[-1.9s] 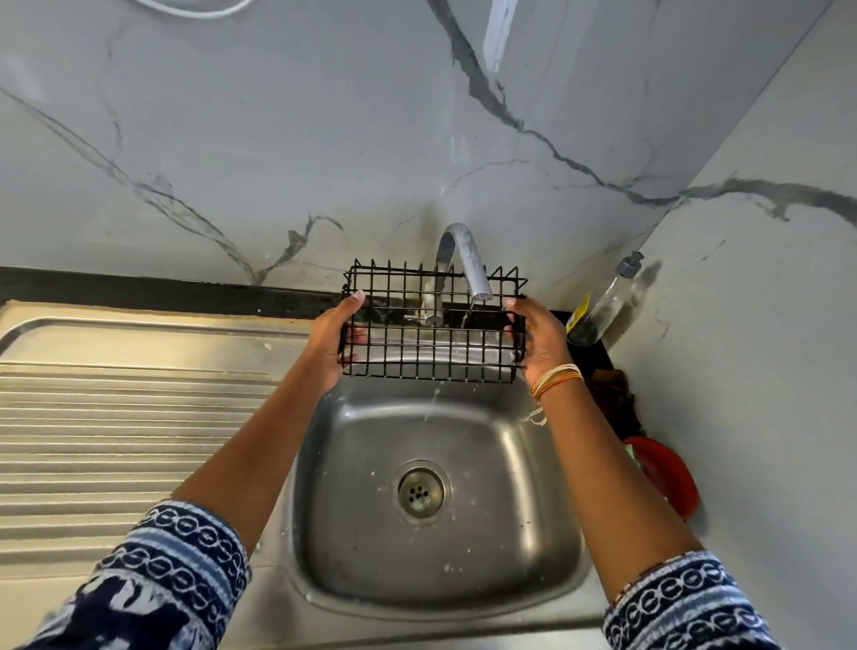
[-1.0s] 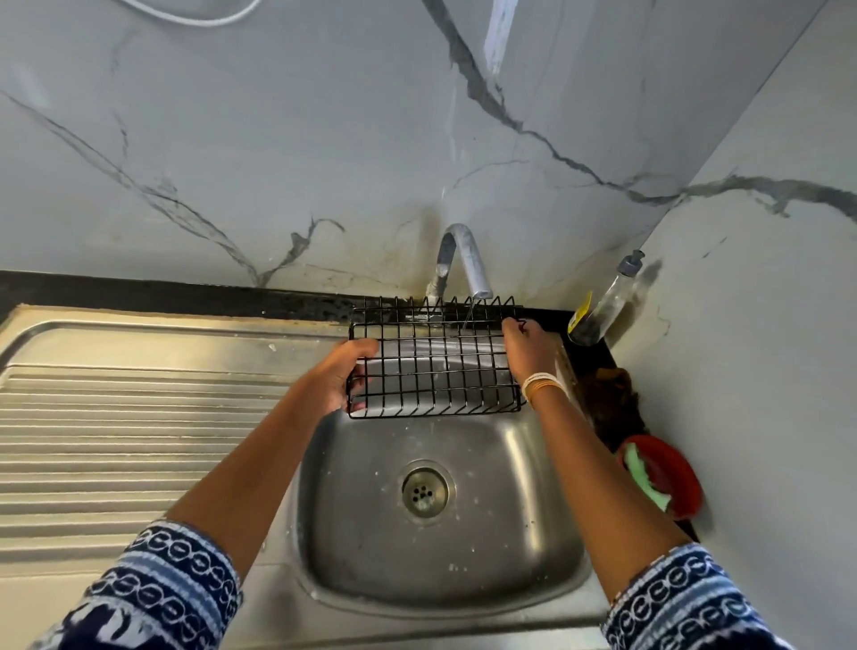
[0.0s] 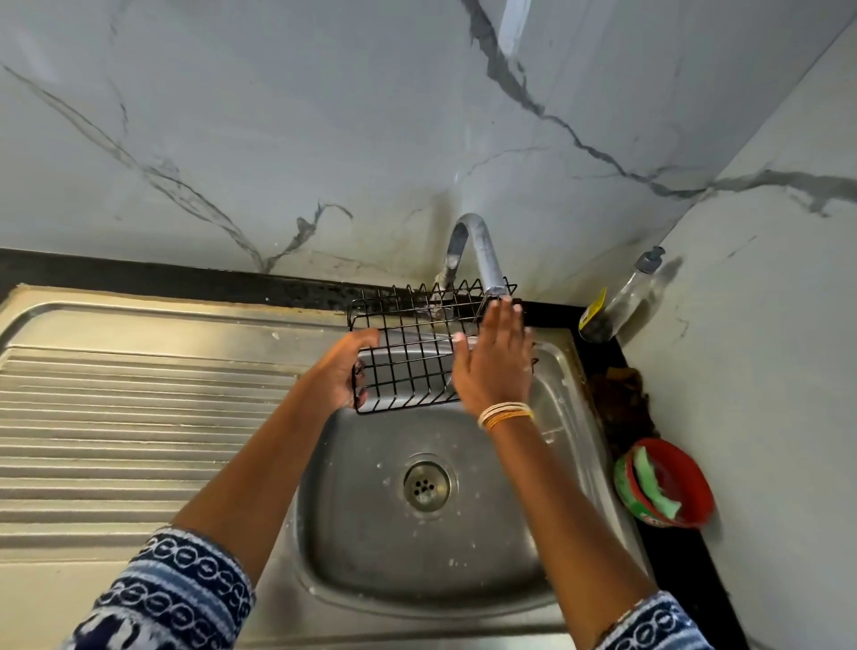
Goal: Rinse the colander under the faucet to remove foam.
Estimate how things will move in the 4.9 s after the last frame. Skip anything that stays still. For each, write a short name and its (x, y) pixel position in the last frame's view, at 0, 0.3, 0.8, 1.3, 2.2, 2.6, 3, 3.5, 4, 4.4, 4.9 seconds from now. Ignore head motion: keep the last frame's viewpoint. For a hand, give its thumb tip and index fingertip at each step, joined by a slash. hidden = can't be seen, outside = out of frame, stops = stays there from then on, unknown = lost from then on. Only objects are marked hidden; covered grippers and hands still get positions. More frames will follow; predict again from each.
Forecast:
black wire basket colander: (435, 347) (444, 344) (462, 353) (446, 373) (450, 373) (466, 377) (478, 382) (451, 387) (437, 384) (461, 387) (460, 382)
left hand: (383, 346)/(373, 357) (384, 345)/(374, 357) (398, 401)/(391, 333) (354, 331)/(374, 324) (387, 290)/(376, 314) (401, 284)/(397, 314) (406, 287)/(410, 318) (450, 300)/(432, 338) (446, 306)/(440, 340) (464, 288)/(451, 316) (464, 291)/(451, 328)
right hand: (465, 335)/(498, 303) (458, 332)/(485, 294) (561, 340)/(545, 332) (538, 341)/(514, 343) (537, 323)/(529, 339) (395, 365)/(405, 317) (407, 327)/(411, 330) (463, 302)/(479, 322) (480, 302)/(477, 333) (507, 312)/(511, 352) (488, 293)/(479, 318)

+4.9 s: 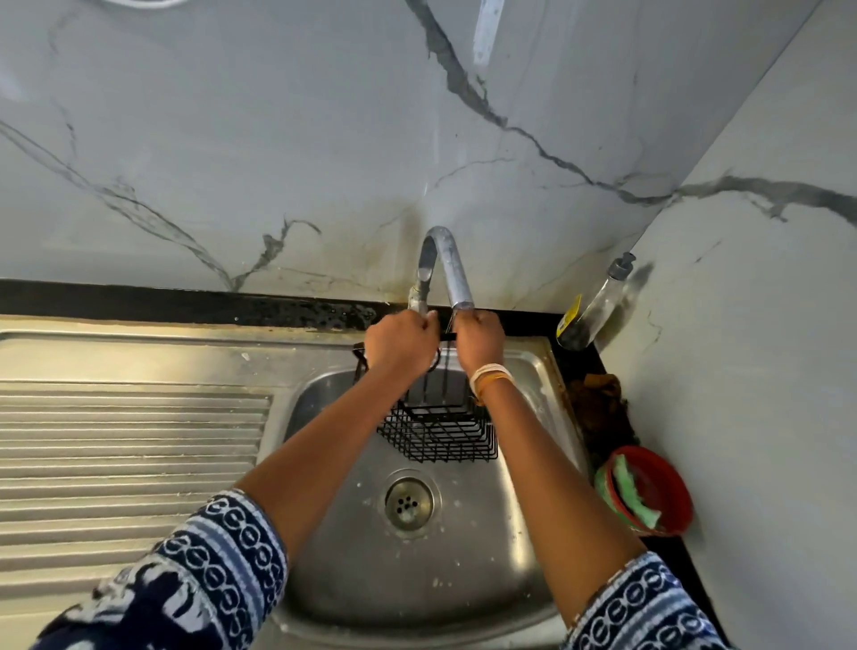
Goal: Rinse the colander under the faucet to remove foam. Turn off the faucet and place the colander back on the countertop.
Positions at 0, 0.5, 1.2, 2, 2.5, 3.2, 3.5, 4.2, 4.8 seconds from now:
black wire basket colander: (434, 398) (440, 389) (440, 384) (407, 377) (429, 409) (453, 414) (436, 420) (438, 411) (423, 414)
chrome faucet handle: (399, 325) (399, 325) (399, 325) (399, 325) (399, 325) (399, 325) (399, 325) (405, 322) (417, 320)
left hand: (435, 304)/(423, 343) (379, 302)/(382, 326) (419, 314)/(410, 358) (349, 318)/(353, 332) (378, 339)/(380, 354) (360, 381)/(382, 401) (351, 385)/(378, 376) (362, 377)/(385, 373) (342, 385)/(366, 375)
right hand: (460, 306)/(451, 332) (494, 328)/(501, 364) (475, 297)/(490, 334) (461, 334)/(450, 325) (472, 319)/(460, 335) (368, 404)/(404, 436) (448, 394)/(462, 426) (412, 310)/(408, 309) (422, 302)/(416, 308)

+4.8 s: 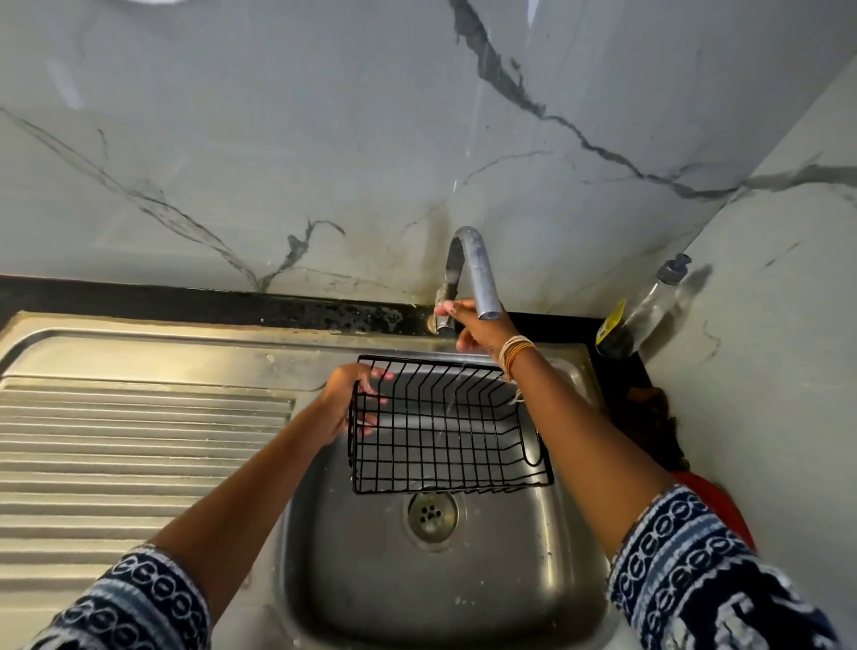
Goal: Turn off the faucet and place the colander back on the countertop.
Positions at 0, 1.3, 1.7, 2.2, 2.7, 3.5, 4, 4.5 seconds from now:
black wire basket colander: (447, 426) (482, 542) (516, 622) (478, 591) (366, 595) (61, 500) (85, 498) (80, 503)
left hand: (363, 393)/(389, 383) (412, 521)/(449, 558) (464, 618)/(453, 601) (424, 605)/(406, 573) (308, 576)/(316, 542) outside/(57, 476) outside/(63, 482) outside/(37, 479)
right hand: (448, 307)/(443, 313) (573, 526)/(564, 492) (626, 587)/(588, 556) (548, 622)/(538, 586) (431, 604)/(446, 559) (83, 500)/(155, 471) (124, 495)/(180, 472) (109, 500)/(166, 481)

